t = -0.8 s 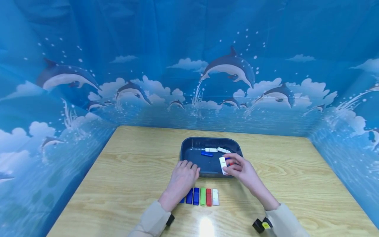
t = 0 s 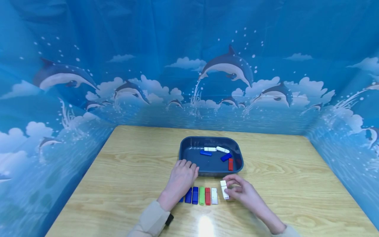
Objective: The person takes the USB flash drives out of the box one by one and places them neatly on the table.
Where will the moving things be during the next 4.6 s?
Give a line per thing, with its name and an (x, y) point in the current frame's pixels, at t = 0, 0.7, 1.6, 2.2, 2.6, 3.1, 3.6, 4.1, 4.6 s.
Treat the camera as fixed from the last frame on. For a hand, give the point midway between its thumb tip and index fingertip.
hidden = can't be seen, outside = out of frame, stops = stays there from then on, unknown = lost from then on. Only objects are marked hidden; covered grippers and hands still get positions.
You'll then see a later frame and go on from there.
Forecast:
red USB flash drive: (231, 165) (231, 165) (231, 165) (231, 165) (231, 165) (230, 165) (224, 161) (222, 156) (226, 152)
right hand: (223, 186) (221, 193) (227, 175) (228, 159) (230, 160) (228, 163) (224, 161) (222, 156) (226, 150)

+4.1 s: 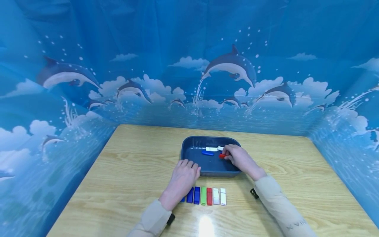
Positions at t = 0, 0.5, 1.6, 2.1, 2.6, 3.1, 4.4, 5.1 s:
red USB flash drive: (224, 157) (229, 152) (235, 189) (232, 195) (230, 197) stops
right hand: (224, 156) (228, 151) (232, 185) (230, 193) (229, 194) (230, 181) (225, 155) (225, 158)

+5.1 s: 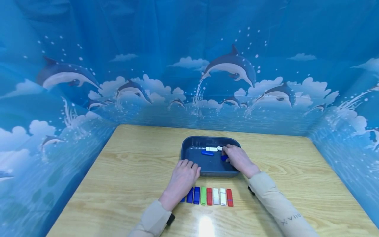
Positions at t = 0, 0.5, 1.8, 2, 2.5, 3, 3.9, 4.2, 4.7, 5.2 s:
dark blue USB flash drive: (225, 158) (223, 155) (232, 168) (235, 173) (238, 186) (238, 196) stops
right hand: (225, 158) (221, 154) (230, 163) (233, 168) (237, 184) (235, 194) (235, 182) (233, 169) (227, 152) (223, 149)

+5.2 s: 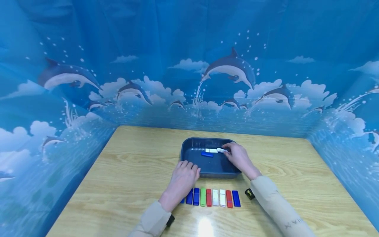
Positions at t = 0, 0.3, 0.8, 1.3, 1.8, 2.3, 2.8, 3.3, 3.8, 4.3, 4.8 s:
white rounded USB flash drive: (223, 151) (222, 151) (223, 158) (222, 161) (224, 159) (228, 162) (236, 164) (243, 174) (244, 188) (245, 198) (243, 200)
right hand: (223, 150) (222, 152) (223, 158) (221, 161) (222, 159) (226, 159) (234, 161) (240, 171) (242, 185) (242, 195) (241, 194)

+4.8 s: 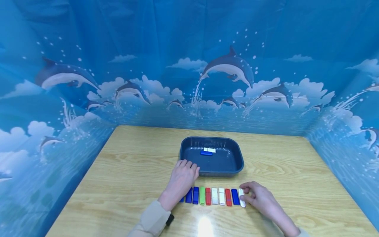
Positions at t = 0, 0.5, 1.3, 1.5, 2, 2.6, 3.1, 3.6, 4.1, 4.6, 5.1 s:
blue USB flash drive: (206, 153) (206, 153) (206, 153) (206, 153) (205, 154) (208, 160) (208, 157) (213, 150) (222, 150) (234, 159) (251, 173)
right hand: (240, 193) (241, 177) (219, 158) (213, 155) (206, 154) (207, 160) (208, 157) (213, 151) (220, 147) (234, 155) (250, 169)

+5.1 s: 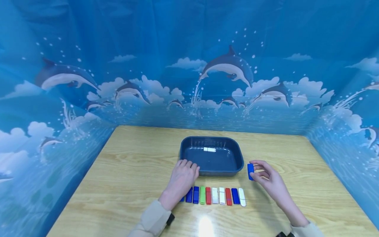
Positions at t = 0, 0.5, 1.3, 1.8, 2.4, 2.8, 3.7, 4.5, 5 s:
blue USB flash drive: (251, 172) (252, 188) (249, 197) stops
white rectangular USB flash drive: (210, 149) (210, 149) (210, 149) (210, 149) (210, 149) (210, 149) (209, 151) (211, 157) (214, 153)
right hand: (250, 168) (250, 185) (247, 195) (250, 190) (236, 162) (221, 153) (211, 153) (211, 157) (215, 153)

